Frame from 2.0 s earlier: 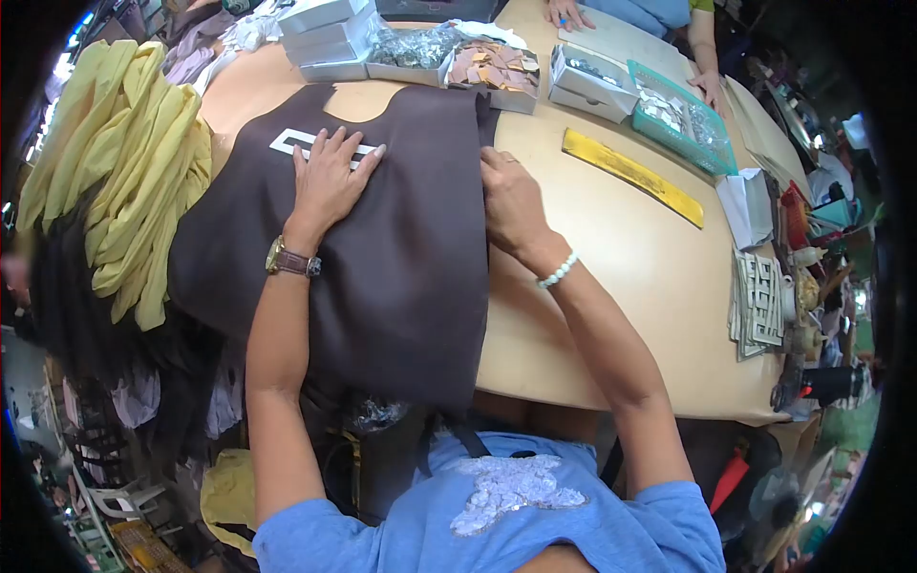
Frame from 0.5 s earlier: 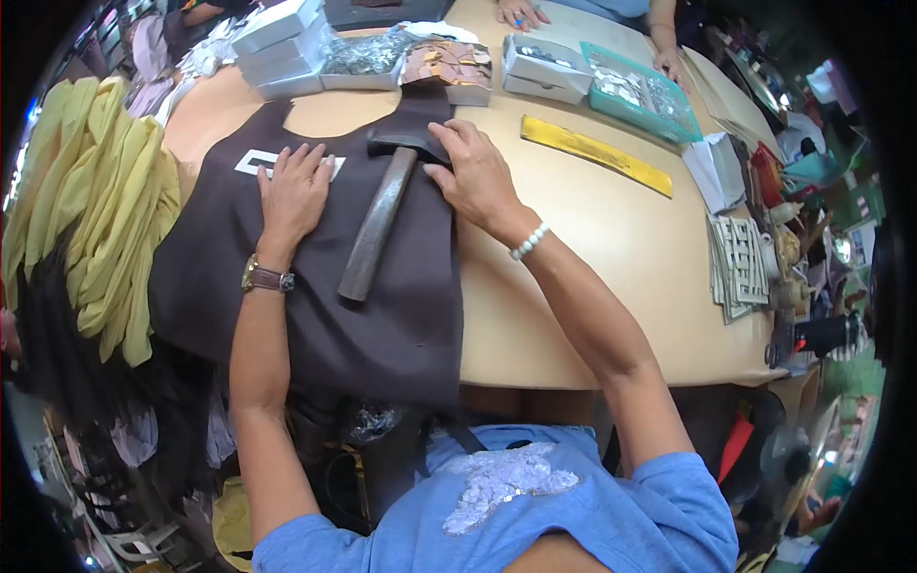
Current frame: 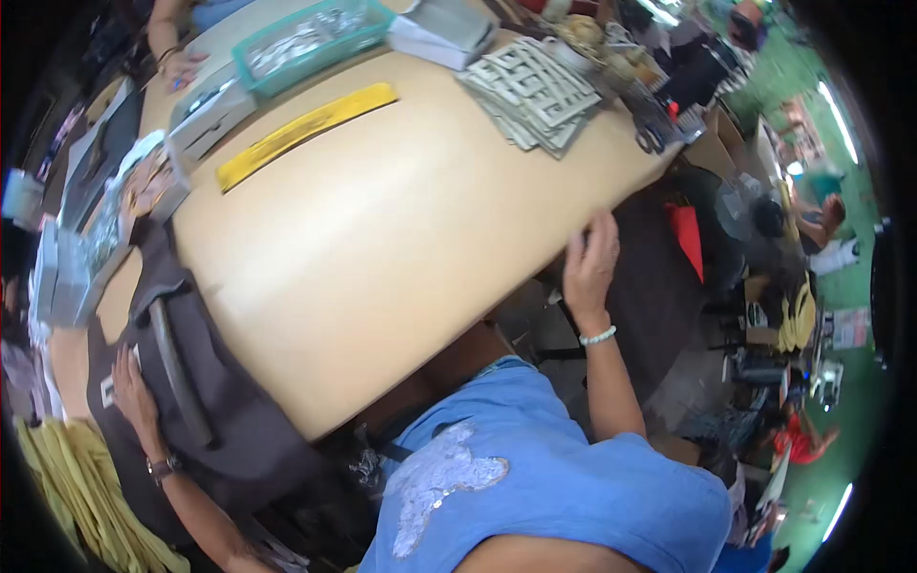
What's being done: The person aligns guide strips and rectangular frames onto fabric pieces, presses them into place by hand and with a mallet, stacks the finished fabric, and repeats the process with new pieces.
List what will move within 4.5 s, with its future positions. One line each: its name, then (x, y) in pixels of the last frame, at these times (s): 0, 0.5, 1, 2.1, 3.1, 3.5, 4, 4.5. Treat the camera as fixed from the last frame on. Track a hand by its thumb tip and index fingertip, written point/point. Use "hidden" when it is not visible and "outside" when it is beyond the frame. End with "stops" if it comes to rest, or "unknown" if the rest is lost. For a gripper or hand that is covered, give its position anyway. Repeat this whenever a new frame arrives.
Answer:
dark brown fabric piece: (645, 294) (650, 291) (629, 280) (371, 259) (376, 264) (368, 269) (392, 251) (374, 262)
left hand: (135, 364)/(124, 347) (157, 340)/(117, 315) (287, 306)/(247, 262) (273, 343)/(206, 334) unknown
right hand: (571, 234)/(595, 210) (587, 224)/(586, 213) (674, 213)/(659, 223) (457, 236)/(474, 182) (440, 175)/(443, 148) (494, 137)/(455, 97) (449, 211)/(452, 159) (291, 132)/(294, 112)

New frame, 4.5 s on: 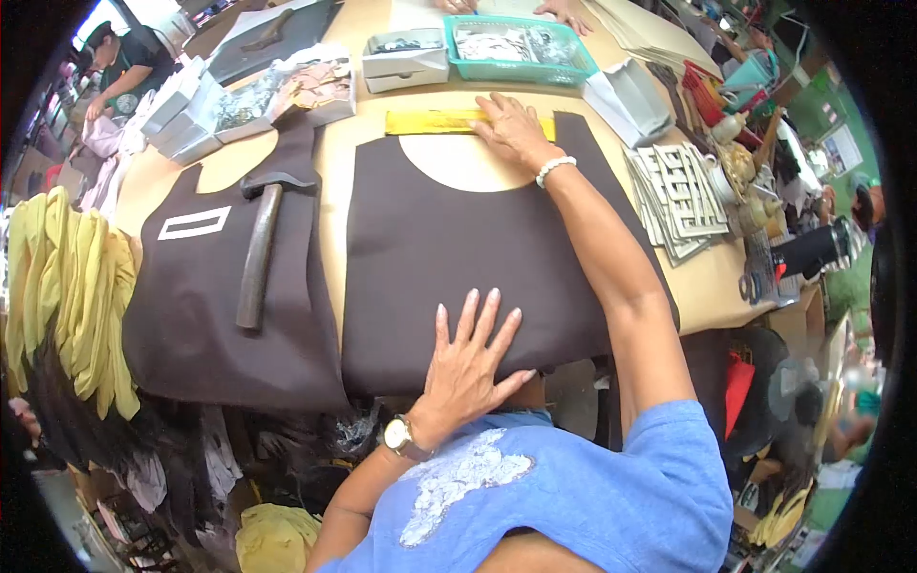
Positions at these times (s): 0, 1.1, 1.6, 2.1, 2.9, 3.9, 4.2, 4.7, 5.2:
yellow guide strip: (468, 122) (495, 222) (497, 220) (493, 212) stops
left hand: (528, 373)/(515, 312) (468, 283)/(444, 240) (416, 264)/(390, 228) (415, 266)/(400, 236) stops
right hand: (473, 121)/(481, 105) (602, 230)/(610, 210) (616, 239)/(617, 217) (596, 248)/(593, 220) (592, 248)/(592, 221) (585, 247)/(590, 221) stops

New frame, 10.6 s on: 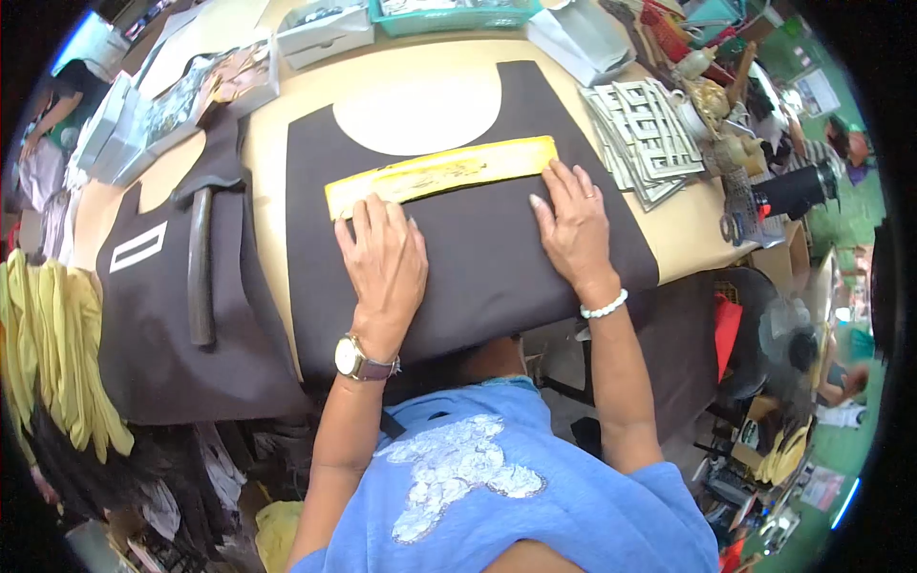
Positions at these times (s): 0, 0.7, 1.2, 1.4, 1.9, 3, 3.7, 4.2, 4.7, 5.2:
white rectangular frame: hidden hidden hidden hidden hidden hidden (675, 126) (670, 114) (686, 83) (612, 78)
left hand: (408, 225)/(390, 202) (409, 230)/(404, 193) (410, 230)/(404, 195) (411, 229)/(402, 194) (411, 229)/(403, 192) (405, 188)/(402, 190) (367, 193)/(385, 183) stops
right hand: (538, 199)/(551, 170) (537, 201)/(541, 169) (536, 200)/(543, 170) (535, 199)/(541, 170) (533, 198)/(539, 167) (538, 173)/(545, 166) (692, 166)/(693, 161) (679, 139)/(687, 134) (675, 120)/(675, 113) (642, 133)/(655, 102)

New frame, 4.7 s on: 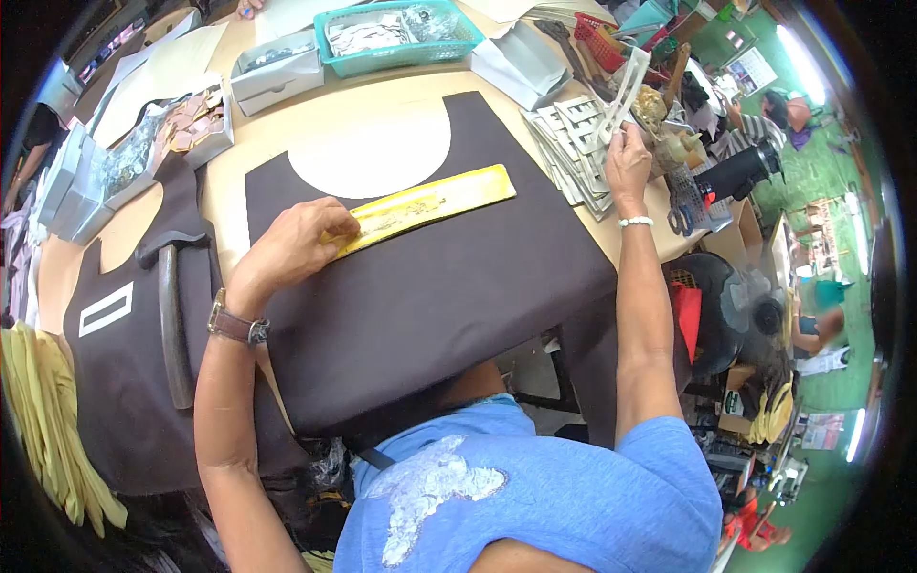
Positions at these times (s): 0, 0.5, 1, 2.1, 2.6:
white rectangular frame: (625, 95) (557, 102) (428, 250) (423, 247) (419, 248)
left hand: (331, 242)/(349, 231) (336, 243)/(351, 227) (329, 245)/(351, 211) (346, 260)/(358, 204) (345, 262)/(360, 205)
right hand: (617, 131)/(616, 124) (589, 151)/(599, 120) (476, 207)/(481, 183) (482, 209)/(495, 184) (488, 229)/(501, 204)

